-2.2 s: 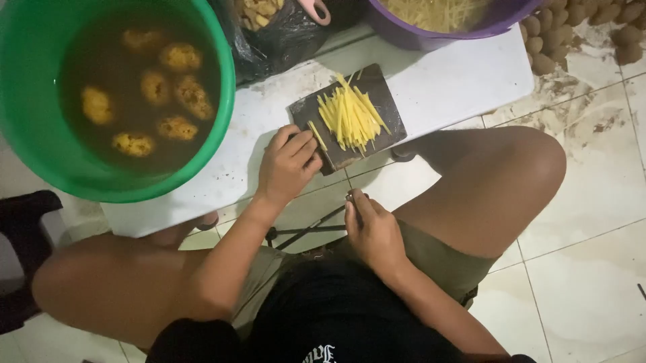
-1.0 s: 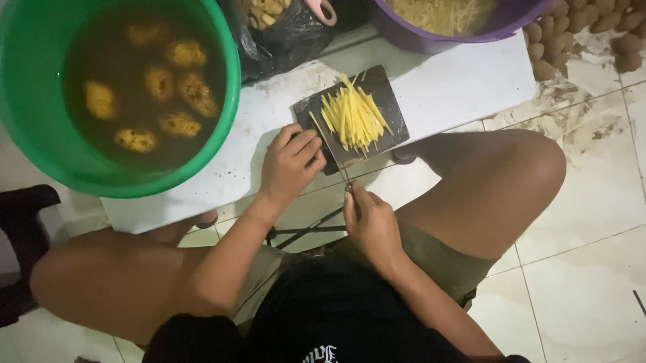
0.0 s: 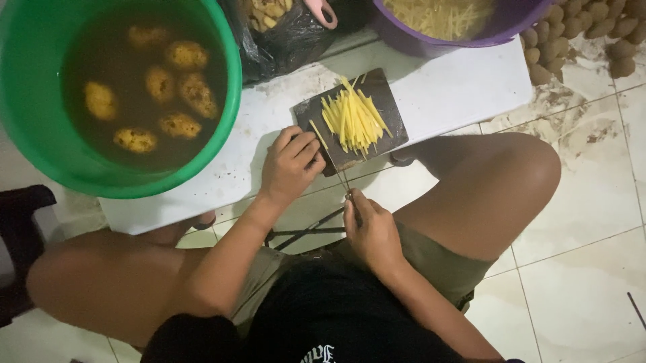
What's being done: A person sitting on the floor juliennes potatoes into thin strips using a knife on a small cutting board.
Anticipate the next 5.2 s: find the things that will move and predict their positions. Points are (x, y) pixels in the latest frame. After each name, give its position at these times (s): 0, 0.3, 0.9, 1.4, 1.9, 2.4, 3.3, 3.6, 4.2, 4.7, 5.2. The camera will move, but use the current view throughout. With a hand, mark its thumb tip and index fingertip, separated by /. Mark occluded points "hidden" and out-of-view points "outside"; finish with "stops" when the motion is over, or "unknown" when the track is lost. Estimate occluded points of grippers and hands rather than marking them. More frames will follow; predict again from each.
kitchen knife: (341, 174) (343, 179) (344, 179) (342, 178) (342, 176) (340, 175) (350, 173) (352, 169) (353, 168) (353, 172) (369, 168)
left hand: (321, 146)/(321, 143) (321, 144)/(321, 141) (314, 146)/(312, 149) (314, 148)/(311, 150) (313, 149)/(311, 151) (313, 146)/(309, 148) (331, 134)/(326, 139) (325, 132)/(322, 136) (323, 138)/(323, 137) (342, 148)/(330, 128) (339, 145)/(330, 128)
right hand: (353, 207)/(355, 192) (356, 209)/(358, 195) (354, 210)/(357, 194) (353, 209)/(354, 196) (349, 207)/(351, 193) (351, 205)/(354, 193) (365, 202)/(354, 190) (366, 201)/(357, 186) (362, 201)/(371, 185) (362, 204)/(368, 188) (381, 202)/(382, 187)

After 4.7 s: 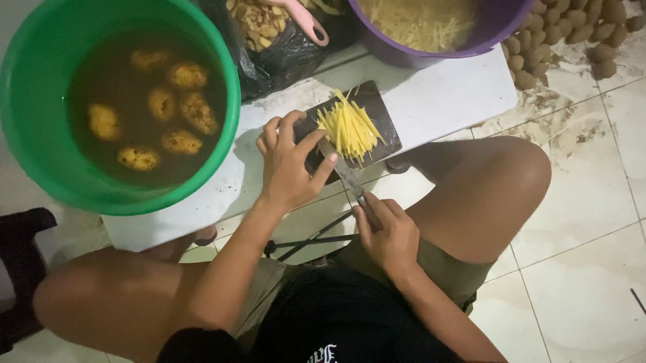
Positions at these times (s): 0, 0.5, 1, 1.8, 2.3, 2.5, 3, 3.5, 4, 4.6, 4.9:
kitchen knife: (349, 178) (364, 174) (416, 139) (410, 138) (412, 137) (412, 138) (409, 139) (409, 140) (403, 143) stops
yellow potato slice: hidden hidden hidden hidden hidden hidden hidden hidden (343, 115) (342, 103) (339, 101)
left hand: (337, 156)/(325, 137) (334, 153)/(325, 137) (371, 153)/(364, 126) (348, 132)/(361, 122) (350, 128)/(359, 125) (350, 125)/(357, 123) (354, 126)/(359, 122) (364, 109)/(371, 108) (329, 125)/(334, 121) (340, 114)/(346, 99) (350, 110)/(346, 101)
right hand: (359, 210)/(364, 194) (378, 206)/(378, 192) (428, 169)/(417, 160) (422, 171)/(414, 159) (423, 172)/(416, 160) (424, 171)/(415, 159) (423, 171)/(415, 160) (421, 170)/(413, 159) (414, 172)/(408, 161) stops

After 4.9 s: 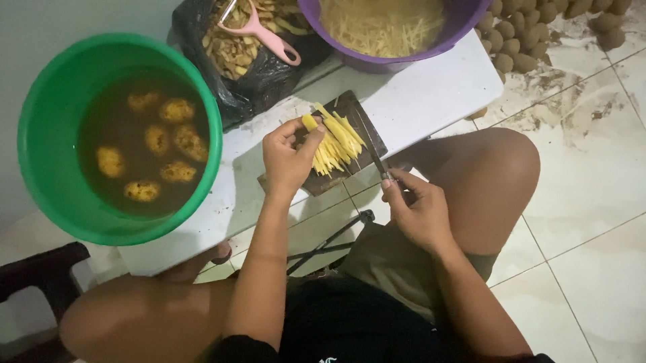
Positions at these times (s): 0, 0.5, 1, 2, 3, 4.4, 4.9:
kitchen knife: (374, 156) (363, 172) (363, 174) (331, 190) (339, 186) (359, 169) (365, 177)
yellow potato slice: (310, 123) (304, 125) (279, 136) (261, 157) (263, 157) (300, 163) hidden
left hand: (320, 130)/(318, 121) (310, 132)/(305, 124) (293, 137)/(284, 130) (264, 156)/(260, 150) (265, 156)/(263, 149) (299, 155)/(291, 141) (337, 143)/(338, 133)
right hand: (390, 184)/(389, 173) (379, 200)/(379, 187) (380, 199)/(381, 186) (341, 216)/(342, 207) (349, 211)/(353, 200) (391, 192)/(372, 197) (396, 197)/(382, 202)

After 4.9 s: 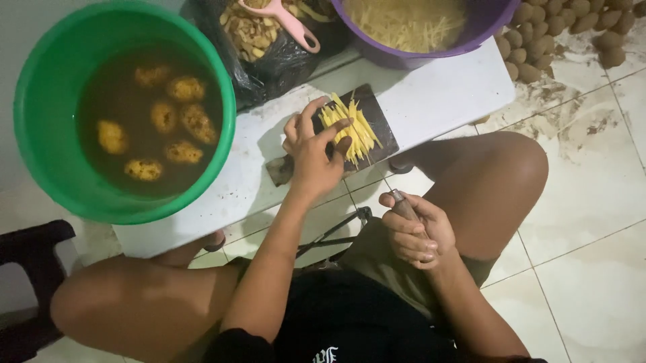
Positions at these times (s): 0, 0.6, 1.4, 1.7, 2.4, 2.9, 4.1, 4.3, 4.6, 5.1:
kitchen knife: (378, 171) (393, 156) (365, 174) (340, 180) (339, 179) (349, 178) (348, 179) (346, 177) (342, 178) (340, 182)
left hand: (353, 135)/(353, 125) (351, 126)/(346, 131) (317, 158)/(310, 144) (314, 166)/(312, 151) (319, 163)/(307, 138) (320, 164)/(306, 136) (326, 175)/(323, 166) (324, 165)/(319, 157) (323, 164)/(318, 155) (321, 163)/(317, 149)
right hand: (408, 193)/(394, 198) (419, 185)/(398, 188) (381, 206)/(368, 204) (356, 216)/(359, 201) (356, 212)/(358, 201) (362, 210)/(365, 196) (362, 213)/(363, 208) (363, 211)/(363, 202) (359, 211)/(358, 203) (354, 217)/(354, 206)

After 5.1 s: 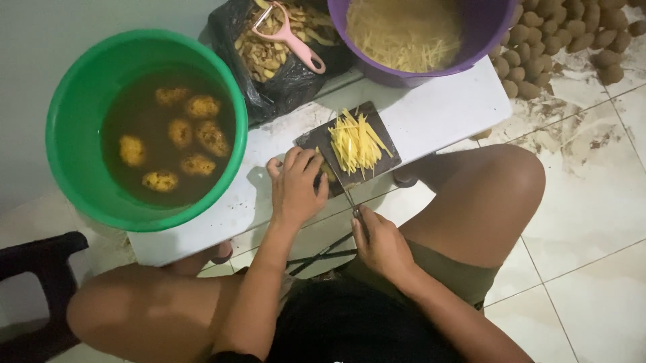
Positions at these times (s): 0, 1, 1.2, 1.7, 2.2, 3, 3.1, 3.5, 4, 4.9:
right hand: (358, 222)/(357, 212) (349, 225)/(354, 216) (348, 225)/(353, 215) (347, 223)/(354, 213) (354, 227)/(359, 213) (349, 224)/(355, 213) (349, 224)/(354, 213) (348, 226)/(353, 212) (345, 219)/(352, 210) (349, 225)/(354, 215)

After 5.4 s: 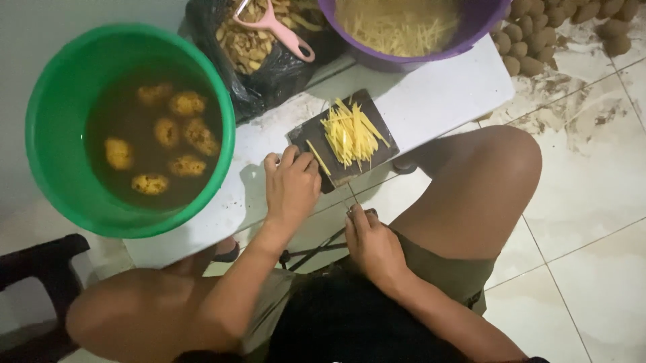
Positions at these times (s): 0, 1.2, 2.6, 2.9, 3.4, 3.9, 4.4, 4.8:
kitchen knife: (348, 185) (345, 183) (366, 182) (345, 183) (340, 186) stops
left hand: (317, 168)/(316, 163) (314, 166)/(314, 159) (343, 149)/(337, 130) (312, 170)/(310, 166) (309, 165)/(310, 163) stops
right hand: (348, 223)/(354, 206) (350, 221)/(355, 209) (371, 211)/(371, 202) (356, 213)/(358, 203) (346, 218)/(349, 206) stops

